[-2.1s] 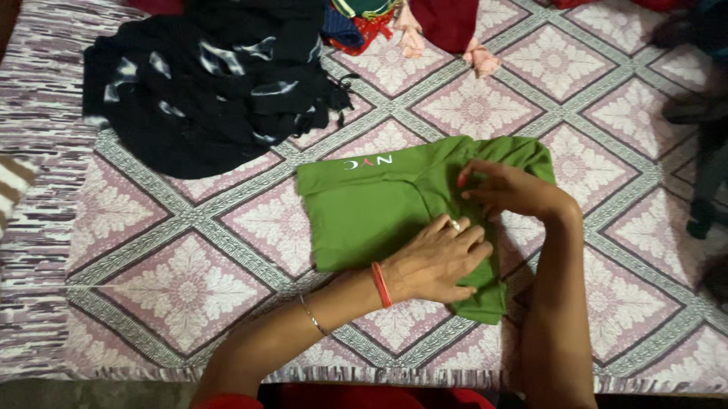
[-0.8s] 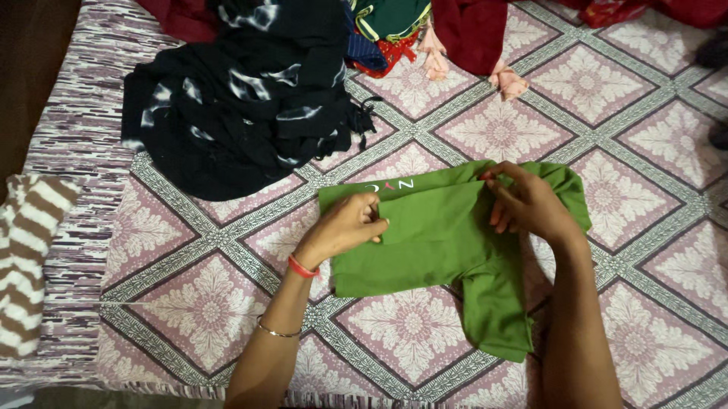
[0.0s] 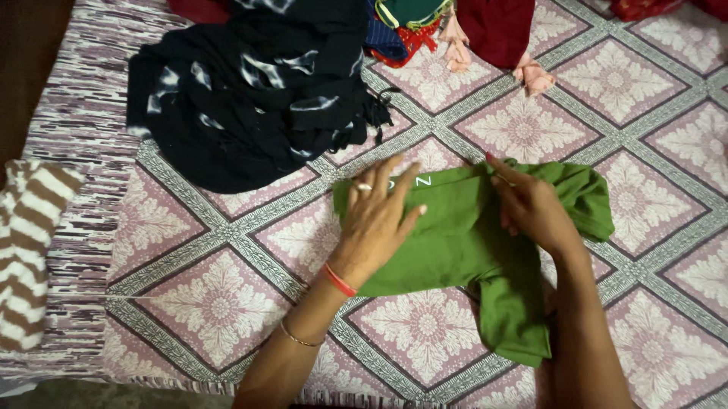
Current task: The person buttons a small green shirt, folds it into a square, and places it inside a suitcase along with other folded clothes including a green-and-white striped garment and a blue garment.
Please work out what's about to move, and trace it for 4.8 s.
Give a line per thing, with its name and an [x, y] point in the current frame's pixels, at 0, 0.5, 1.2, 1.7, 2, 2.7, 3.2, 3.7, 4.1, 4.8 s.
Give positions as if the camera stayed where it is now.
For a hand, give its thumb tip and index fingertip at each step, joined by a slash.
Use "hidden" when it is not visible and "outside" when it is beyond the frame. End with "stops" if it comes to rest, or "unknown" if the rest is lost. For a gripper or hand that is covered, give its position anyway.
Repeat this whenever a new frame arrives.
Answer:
small olive-green printed hooded shirt: [462, 234] [457, 217] [466, 210] [461, 206] [460, 205] [460, 200] [461, 198] [464, 199] [464, 198] [448, 197]
left hand: [419, 209]/[409, 170] [418, 289]/[412, 244] [387, 239]/[388, 224] [372, 225]/[369, 219] [366, 228]/[360, 214] [429, 216]/[416, 171] [442, 194]/[444, 184] [433, 188]/[420, 157] [421, 188]/[410, 163] [441, 236]/[424, 178]
right hand: [497, 184]/[488, 157] [467, 271]/[493, 249] [538, 239]/[528, 226] [520, 184]/[525, 178] [505, 170]/[513, 160] [503, 176]/[521, 168] [529, 173]/[529, 165] [504, 215]/[494, 177] [516, 210]/[516, 196] [438, 214]/[441, 171]

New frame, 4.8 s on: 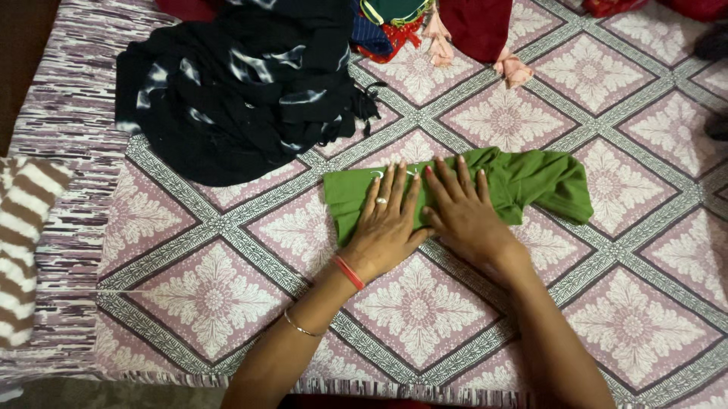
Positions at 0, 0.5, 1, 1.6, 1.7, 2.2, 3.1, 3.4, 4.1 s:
small olive-green printed hooded shirt: [438, 193] [451, 196] [436, 200] [437, 200] [435, 195] [427, 199] [452, 202] [455, 201] [471, 186]
left hand: [432, 231]/[413, 175] [433, 231]/[413, 176] [434, 232]/[413, 177] [434, 177]/[426, 169] [430, 175]/[423, 163] [416, 196]/[394, 163] [381, 181]/[389, 176] [407, 175]/[430, 165] [438, 230]/[472, 190]
right hand: [428, 210]/[430, 167] [545, 180]/[566, 170] [496, 173]/[486, 156] [514, 205]/[507, 181] [518, 201]/[510, 182] [446, 209]/[450, 160] [396, 225]/[414, 175] [461, 191]/[453, 168] [502, 168]/[502, 154]

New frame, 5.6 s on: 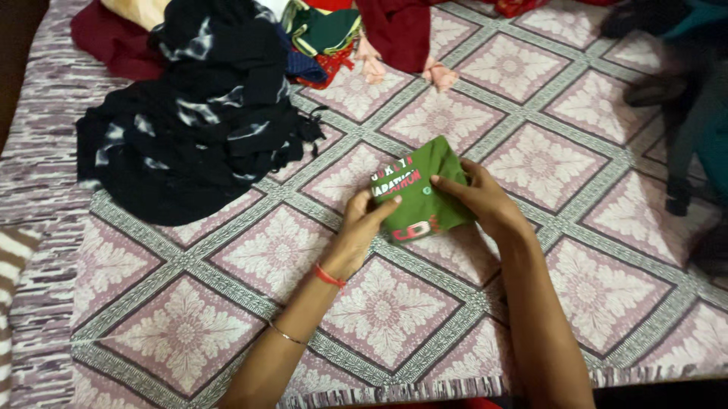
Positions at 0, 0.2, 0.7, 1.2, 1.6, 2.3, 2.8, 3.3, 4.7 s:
small olive-green printed hooded shirt: [421, 191] [427, 188] [530, 159] outside outside outside outside outside hidden
left hand: [397, 201]/[398, 191] [399, 190]/[401, 178] [498, 152]/[498, 150] [705, 66]/[695, 66] outside outside outside [725, 88]/outside [363, 173]/[361, 146]
right hand: [435, 179]/[440, 169] [448, 172]/[448, 168] [575, 145]/[557, 140] outside outside outside [712, 69]/[715, 43] [711, 65]/outside [371, 173]/[365, 147]

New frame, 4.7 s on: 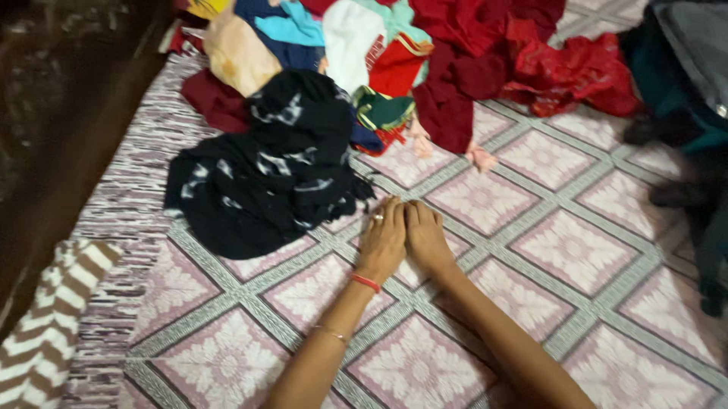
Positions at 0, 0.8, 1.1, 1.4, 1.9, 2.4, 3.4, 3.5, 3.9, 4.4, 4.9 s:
dark green shorts with striped trim: [383, 109] [383, 109] [376, 122] [379, 137] [381, 191] [390, 211] [414, 239] [415, 239] [418, 239] [417, 248] [423, 226]
left hand: [397, 228]/[398, 203] [369, 165]/[361, 136] [372, 157]/[359, 136] [372, 160]/[357, 132] [356, 186]/[363, 161] [383, 204]/[367, 186] [366, 213]/[349, 194] [367, 213]/[348, 197] [396, 218]/[393, 199] [399, 219]/[406, 204] [381, 210]/[397, 211]
right hand: [404, 229]/[402, 205] [374, 143]/[379, 114] [377, 147]/[384, 137] [381, 162]/[386, 156] [399, 206]/[405, 209] [407, 218]/[413, 215] [455, 219]/[468, 212] [454, 220]/[466, 214] [441, 215]/[442, 215] [422, 224]/[424, 220] [452, 209]/[439, 207]

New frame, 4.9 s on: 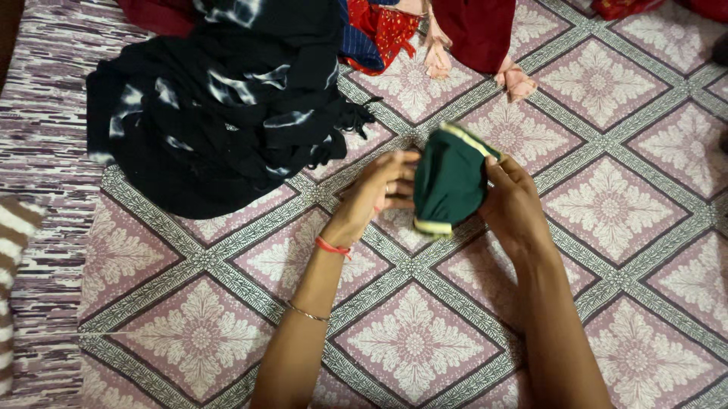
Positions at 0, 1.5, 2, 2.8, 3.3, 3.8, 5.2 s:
dark green shorts with striped trim: [450, 180] [448, 182] [457, 198] [435, 179] [441, 187] [454, 171] outside
left hand: [397, 159]/[416, 157] [432, 213]/[414, 207] [426, 215]/[412, 193] [426, 194]/[411, 154] [413, 171]/[376, 145] [419, 167]/[406, 167] outside
right hand: [490, 158]/[472, 153] [486, 178]/[497, 184] [477, 191]/[482, 183] [434, 196]/[458, 149] [462, 178]/[497, 153] [482, 167]/[487, 162] outside

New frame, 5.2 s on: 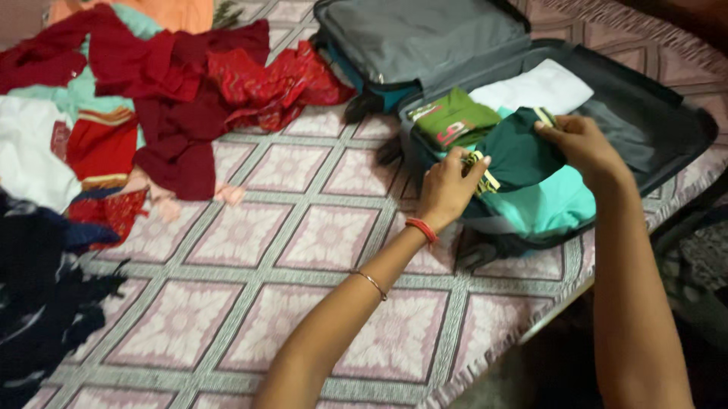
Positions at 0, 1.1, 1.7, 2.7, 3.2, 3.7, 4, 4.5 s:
dark green shorts with striped trim: [518, 152] [488, 155] [487, 159] [508, 175] [508, 175] hidden hidden hidden
left hand: [488, 159]/[470, 160] [500, 190]/[487, 151] [496, 190]/[482, 155] [360, 253]/[353, 219] [260, 303]/[245, 279] [183, 293]/[166, 268] [160, 267]/[139, 245] [150, 261]/[116, 235]
right hand: [535, 127]/[535, 139] [492, 158]/[501, 129] [485, 161]/[497, 133] [369, 254]/[363, 222] [267, 300]/[262, 279] [201, 295]/[183, 268] [181, 268]/[164, 242] [143, 219]/[131, 187]

